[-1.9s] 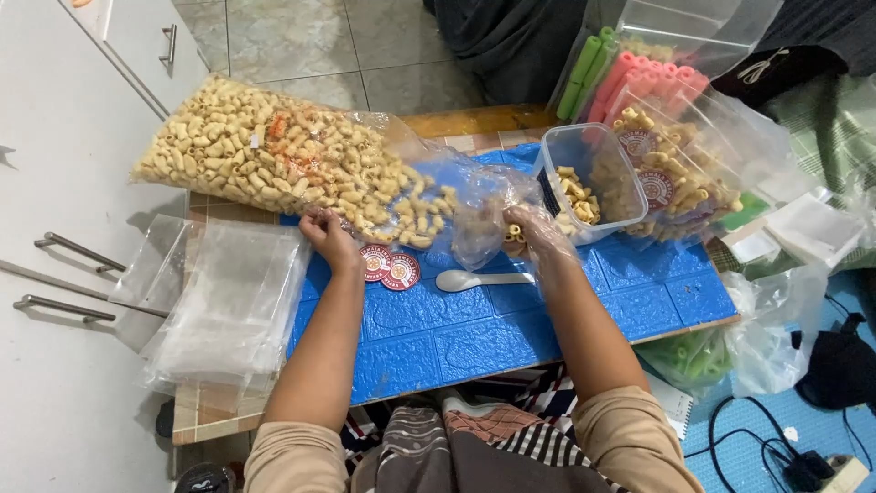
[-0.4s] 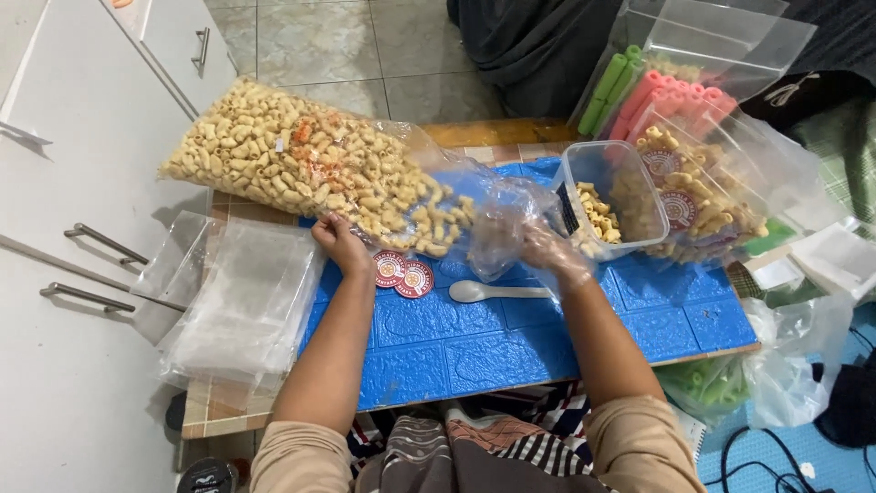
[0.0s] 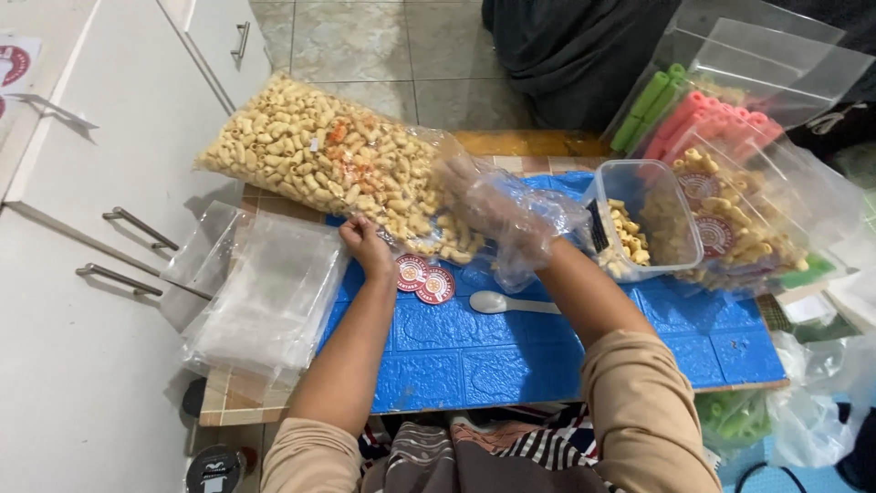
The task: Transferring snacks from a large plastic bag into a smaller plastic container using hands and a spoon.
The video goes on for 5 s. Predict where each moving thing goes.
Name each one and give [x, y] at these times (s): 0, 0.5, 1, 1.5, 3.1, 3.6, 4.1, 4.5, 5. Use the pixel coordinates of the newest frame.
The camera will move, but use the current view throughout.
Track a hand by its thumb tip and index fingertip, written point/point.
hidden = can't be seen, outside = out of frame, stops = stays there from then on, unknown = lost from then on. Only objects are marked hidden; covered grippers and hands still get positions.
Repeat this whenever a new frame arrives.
handful of tube-shaped snacks: hidden hidden hidden hidden [569, 244] [676, 244] hidden hidden hidden
right hand: [434, 166]/[430, 181] [408, 219]/[416, 202] [471, 261]/[447, 233] [516, 273]/[504, 239] [579, 214]/[545, 221] [636, 258]/[634, 247] [670, 209]/[672, 188] [553, 253]/[556, 259] [464, 271]/[449, 225]

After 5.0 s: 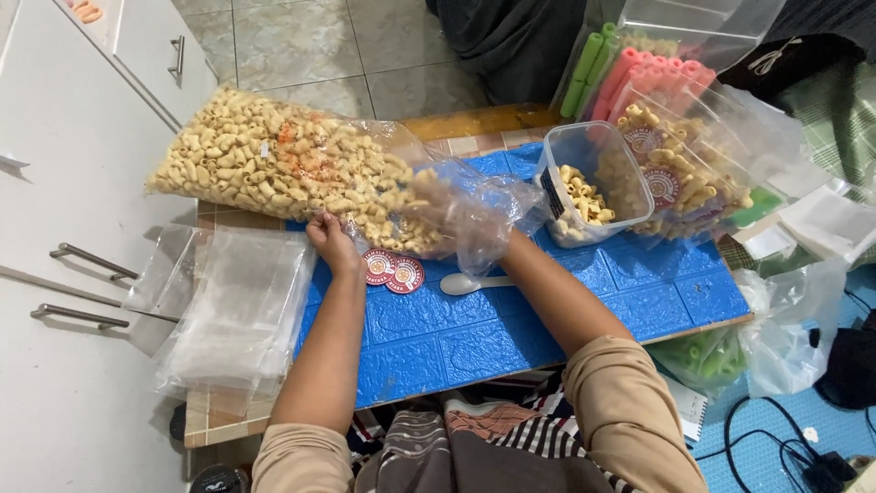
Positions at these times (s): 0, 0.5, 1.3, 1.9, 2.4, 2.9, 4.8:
handful of tube-shaped snacks: hidden hidden [464, 199] [516, 228] [582, 217] hidden hidden
right hand: [420, 254]/[399, 211] [422, 235]/[413, 209] [459, 178]/[453, 169] [514, 198]/[523, 214] [602, 189]/[587, 180] [571, 169]/[587, 129] [491, 198]/[467, 202]

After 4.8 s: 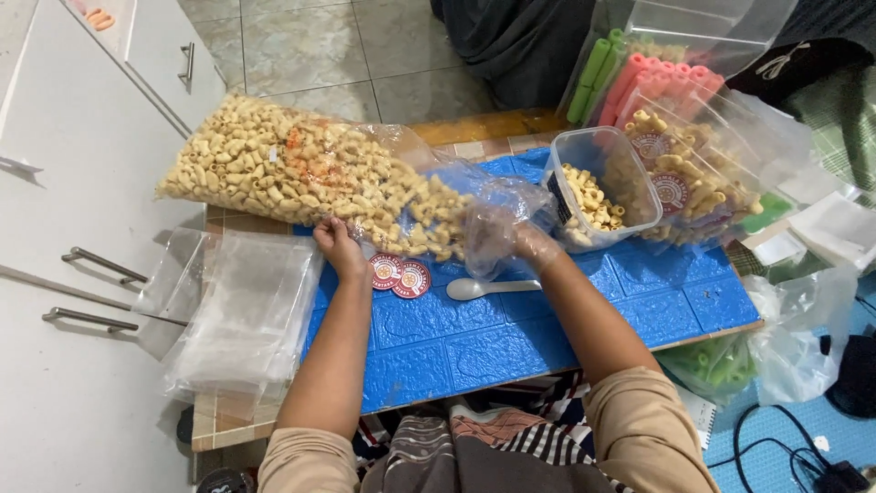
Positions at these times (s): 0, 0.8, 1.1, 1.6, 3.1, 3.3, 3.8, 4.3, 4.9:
handful of tube-shaped snacks: hidden hidden [425, 230] [445, 203] hidden hidden hidden hidden hidden
right hand: [496, 202]/[472, 206] [417, 262]/[401, 234] [406, 242]/[403, 222] [430, 211]/[433, 210] [597, 180]/[592, 165] [527, 228]/[524, 221] [454, 222]/[445, 205] [370, 212]/[355, 180] [430, 247]/[417, 226]

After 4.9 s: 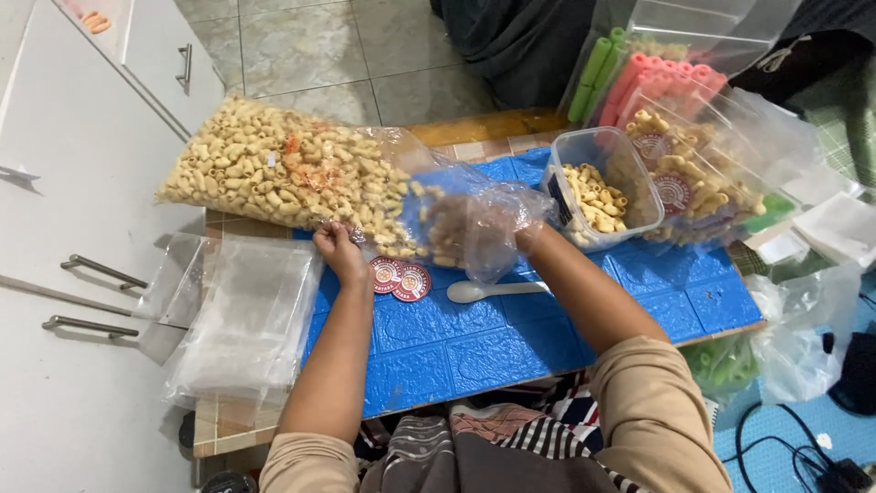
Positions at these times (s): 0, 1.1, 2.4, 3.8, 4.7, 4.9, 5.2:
handful of tube-shaped snacks: hidden [447, 210] [554, 215] hidden hidden hidden hidden
right hand: [436, 250]/[424, 228] [440, 237]/[426, 213] [526, 231]/[522, 215] [479, 238]/[481, 228] [423, 243]/[401, 222] [424, 249]/[404, 232] [440, 247]/[430, 236]

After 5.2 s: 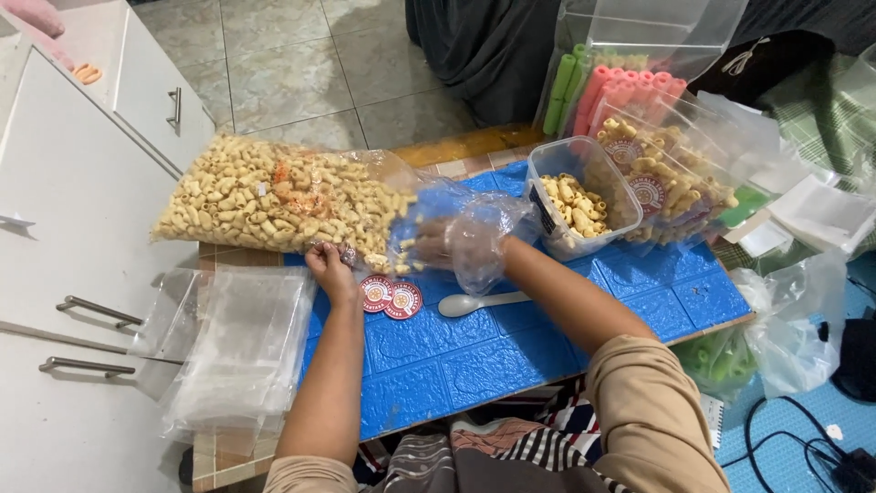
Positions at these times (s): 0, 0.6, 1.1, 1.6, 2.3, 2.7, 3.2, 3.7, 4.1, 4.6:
handful of tube-shaped snacks: hidden [438, 238] [451, 216] [503, 237] [498, 208] [519, 240] [582, 166] hidden hidden hidden
right hand: [426, 265]/[416, 255] [437, 253]/[432, 243] [442, 221]/[442, 221] [488, 203]/[496, 215] [489, 195]/[489, 198] [523, 218]/[521, 224] [569, 167]/[571, 162] [567, 183]/[564, 181] [453, 219]/[442, 213] [372, 233]/[367, 201]

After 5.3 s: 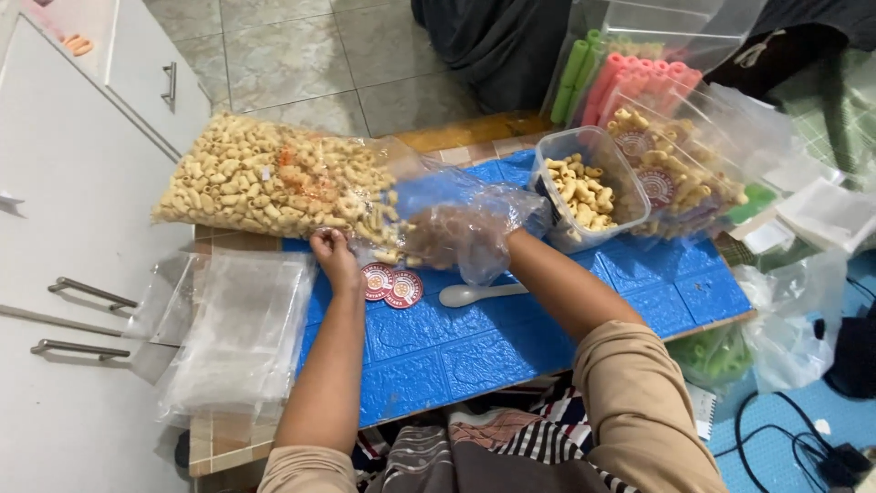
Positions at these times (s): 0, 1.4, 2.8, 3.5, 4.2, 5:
handful of tube-shaped snacks: [419, 238] [458, 205] [565, 245] hidden hidden hidden
right hand: [427, 250]/[404, 228] [444, 207]/[447, 192] [573, 215]/[564, 212] [599, 168]/[581, 149] [515, 237]/[505, 232] [382, 225]/[376, 189]

